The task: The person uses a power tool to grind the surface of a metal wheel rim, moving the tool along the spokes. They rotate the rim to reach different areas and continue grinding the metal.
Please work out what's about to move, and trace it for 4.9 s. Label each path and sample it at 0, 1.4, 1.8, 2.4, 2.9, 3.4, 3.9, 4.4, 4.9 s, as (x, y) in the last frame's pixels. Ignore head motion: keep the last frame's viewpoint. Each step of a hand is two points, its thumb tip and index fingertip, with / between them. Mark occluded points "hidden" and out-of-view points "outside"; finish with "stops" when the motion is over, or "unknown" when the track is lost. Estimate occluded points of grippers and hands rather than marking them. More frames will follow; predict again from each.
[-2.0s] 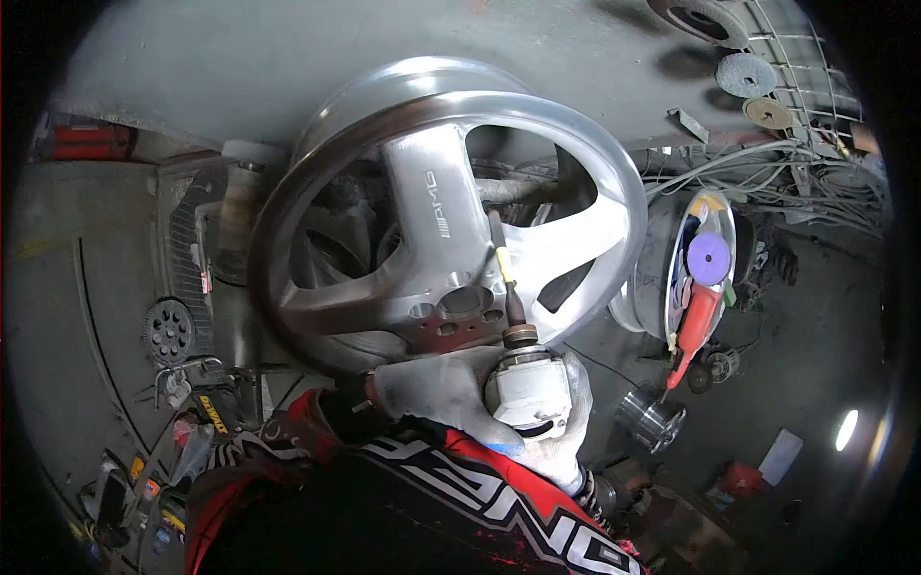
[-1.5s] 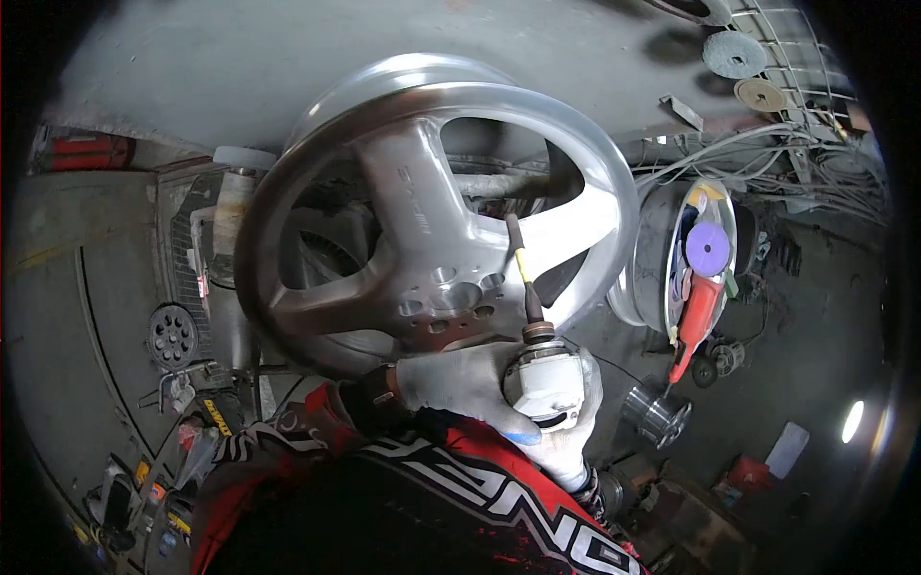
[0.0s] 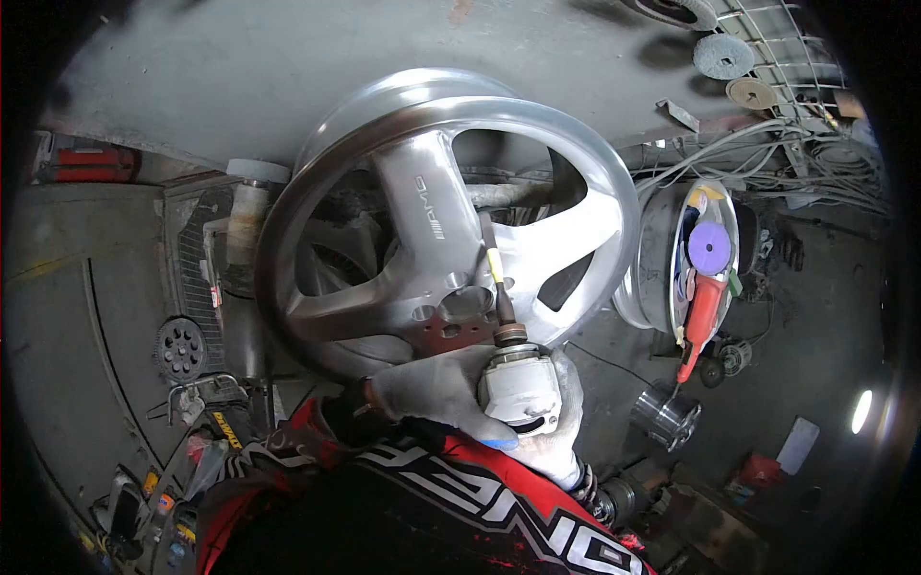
white grinder with long sanding bit: (515, 365) (519, 363) (527, 362) (528, 356) (519, 355) (552, 357) (543, 359) (556, 359) (555, 361)
left hand: (512, 444)/(545, 387) (515, 443)/(550, 386) (522, 440)/(561, 388) (530, 437)/(562, 385) (521, 439)/(554, 382) (548, 424)/(568, 377) (543, 427)/(558, 374) (551, 424)/(572, 382) (552, 425)/(568, 379)
right hand: (495, 409)/(533, 352) (541, 386)/(535, 351) (534, 391)/(535, 353) (497, 413)/(552, 348) (492, 415)/(548, 343) (514, 411)/(565, 347) (511, 419)/(574, 340) (516, 420)/(586, 341) (513, 426)/(584, 343)

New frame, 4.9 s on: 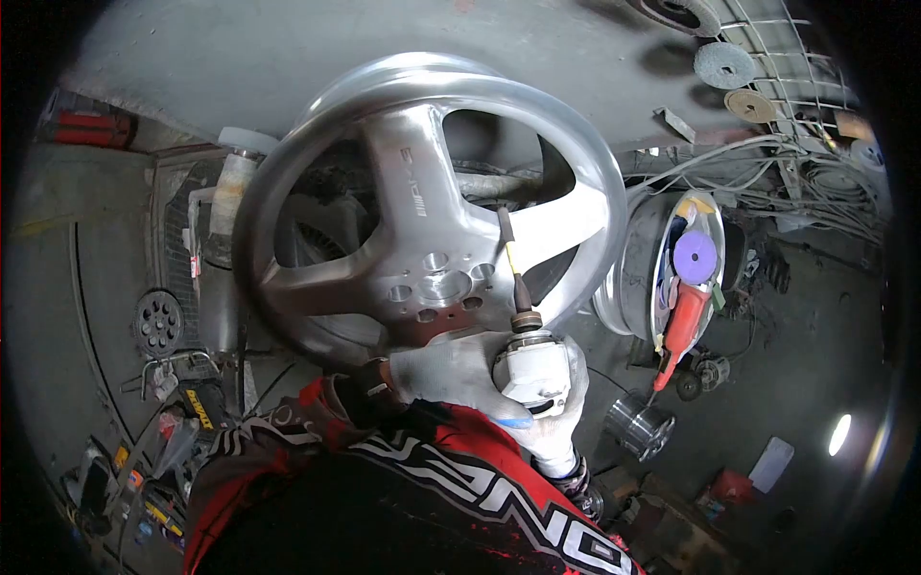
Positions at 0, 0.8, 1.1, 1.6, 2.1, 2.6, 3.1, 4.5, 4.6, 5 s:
white grinder with long sanding bit: (532, 351) (536, 352) (532, 351) (555, 347) (547, 348) (553, 344) (546, 346) (521, 346) (513, 345) (538, 355)
left hand: (526, 416)/(545, 370) (535, 419)/(552, 373) (531, 417)/(551, 373) (551, 409)/(568, 363) (546, 416)/(561, 367) (553, 412)/(566, 366) (540, 414)/(552, 363) (518, 420)/(544, 366) (512, 425)/(543, 369) (535, 420)/(557, 367)
right hand: (486, 415)/(563, 336) (491, 409)/(569, 341) (492, 416)/(564, 339) (570, 380)/(563, 335) (501, 413)/(576, 333) (525, 399)/(583, 331) (515, 400)/(572, 332) (552, 364)/(525, 332) (543, 356)/(531, 330) (498, 416)/(562, 341)

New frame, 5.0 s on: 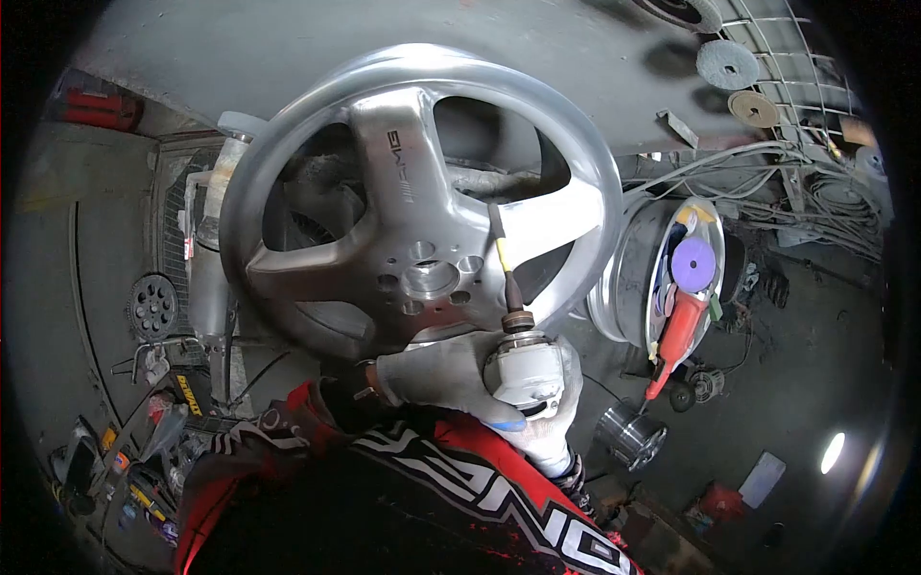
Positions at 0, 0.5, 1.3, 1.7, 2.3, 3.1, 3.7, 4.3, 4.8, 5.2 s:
white grinder with long sanding bit: (524, 352) (519, 359) (499, 367) (480, 367) (436, 364) (444, 367) (447, 364) (461, 358) (464, 352) (466, 347)
left hand: (517, 420)/(543, 366) (513, 428)/(546, 364) (483, 435)/(532, 375) (458, 434)/(516, 375) (422, 417)/(463, 402) (424, 414)/(476, 393) (430, 430)/(485, 387) (444, 436)/(492, 391) (454, 436)/(501, 379) (460, 432)/(503, 382)
right hand: (479, 414)/(550, 340) (492, 403)/(545, 343) (471, 398)/(523, 350) (456, 394)/(510, 362) (433, 390)/(465, 358) (442, 392)/(470, 365) (439, 395)/(474, 358) (445, 397)/(489, 348) (436, 409)/(493, 342) (434, 410)/(498, 338)

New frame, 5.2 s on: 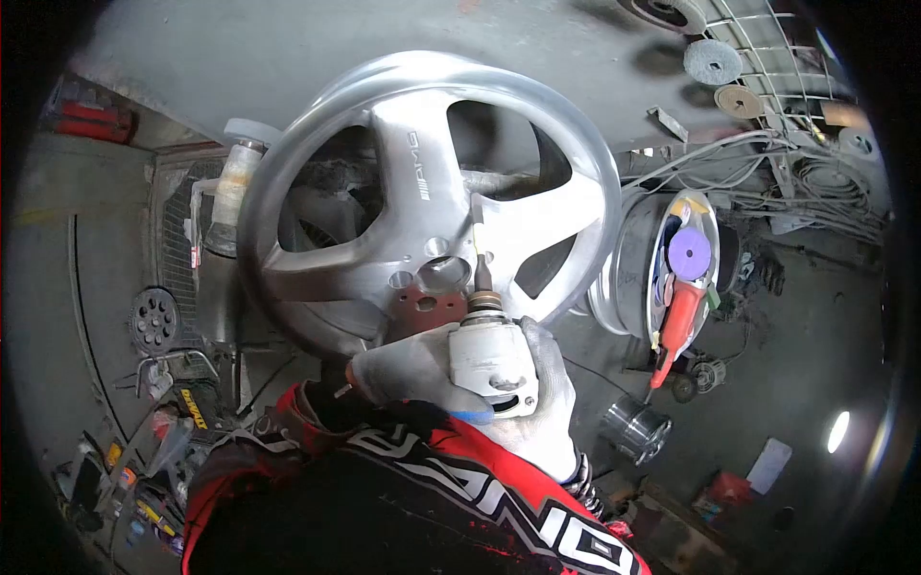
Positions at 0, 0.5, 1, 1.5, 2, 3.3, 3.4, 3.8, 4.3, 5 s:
white grinder with long sanding bit: (488, 333) (487, 338) (506, 345) (479, 347) (490, 353) (457, 345) (451, 345) (471, 346) (480, 345) (512, 339)
left hand: (489, 415)/(524, 365) (487, 424)/(526, 361) (504, 409)/(533, 362) (477, 420)/(509, 372) (481, 413)/(522, 355) (438, 403)/(487, 341) (433, 400)/(478, 338) (460, 415)/(505, 364) (482, 418)/(517, 368) (514, 411)/(535, 352)
right hand: (458, 398)/(516, 324) (464, 401)/(517, 325) (490, 391)/(533, 330) (473, 384)/(509, 334) (479, 382)/(515, 344) (461, 374)/(482, 338) (457, 373)/(477, 337) (465, 380)/(498, 336) (470, 385)/(510, 330) (479, 396)/(528, 332)

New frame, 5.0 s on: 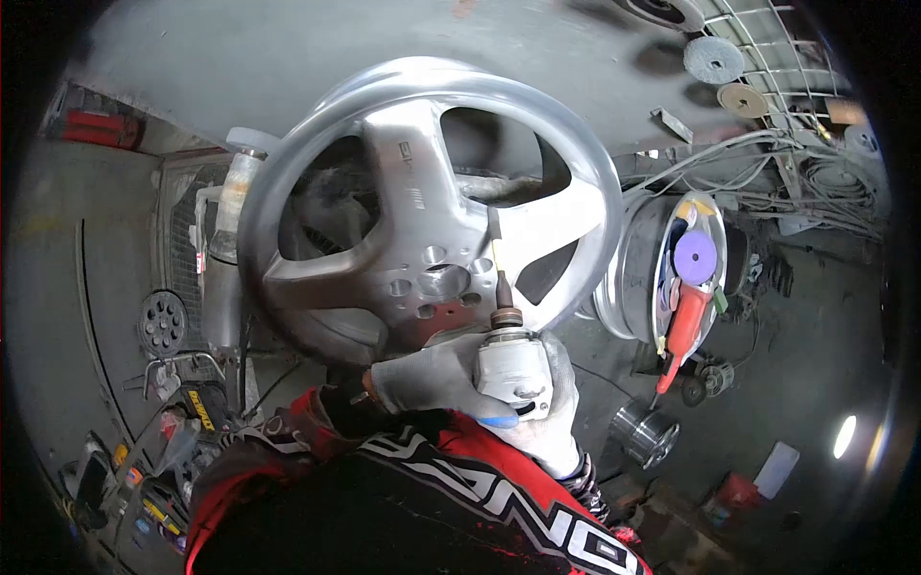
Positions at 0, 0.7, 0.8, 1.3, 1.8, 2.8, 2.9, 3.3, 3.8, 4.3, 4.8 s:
white grinder with long sanding bit: (509, 348) (517, 347) (510, 346) (494, 341) (520, 340) (523, 332) (533, 331) (523, 327) (504, 325) stops
left hand: (509, 420)/(533, 360) (512, 419)/(540, 362) (506, 422)/(537, 366) (497, 425)/(525, 356) (518, 412)/(536, 362) (525, 406)/(546, 352) (526, 397)/(549, 363) (521, 402)/(542, 351) (509, 405)/(536, 358) stops
right hand: (476, 404)/(526, 340) (480, 401)/(543, 337) (476, 398)/(534, 335) (464, 401)/(517, 330) (473, 411)/(545, 330) (479, 407)/(546, 321) (485, 408)/(555, 324) (472, 401)/(546, 316) (464, 402)/(536, 310) (455, 396)/(526, 307) (464, 390)/(525, 314)

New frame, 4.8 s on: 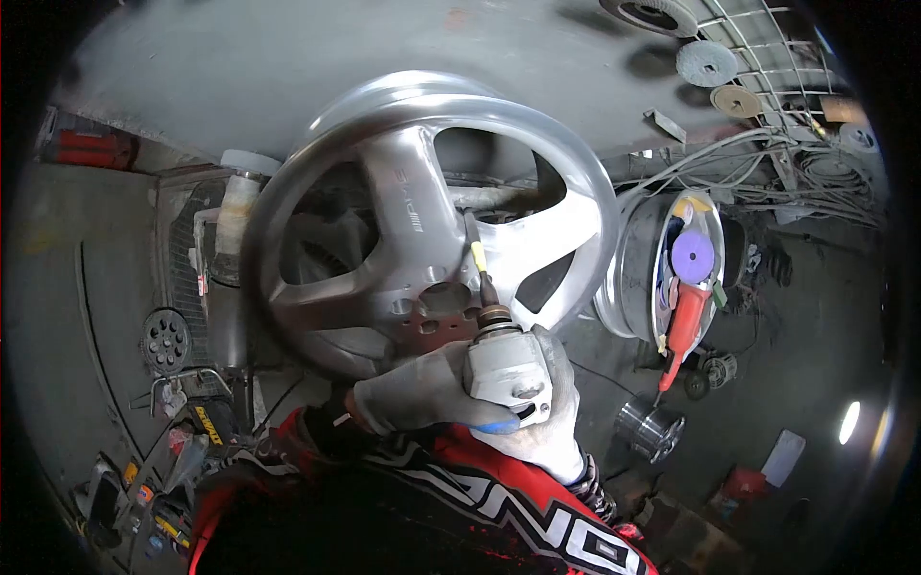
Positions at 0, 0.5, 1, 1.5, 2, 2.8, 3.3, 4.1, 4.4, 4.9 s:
white grinder with long sanding bit: (501, 346) (517, 345) (505, 338) (515, 339) (503, 339) (507, 342) (519, 351) (499, 352) (500, 352) (516, 356)
right hand: (470, 405)/(525, 329) (485, 410)/(541, 326) (472, 404)/(534, 318) (479, 399)/(542, 317) (482, 400)/(519, 325) (473, 413)/(535, 322) (487, 408)/(540, 335) (465, 416)/(518, 339) (465, 413)/(522, 340) (479, 412)/(533, 340)

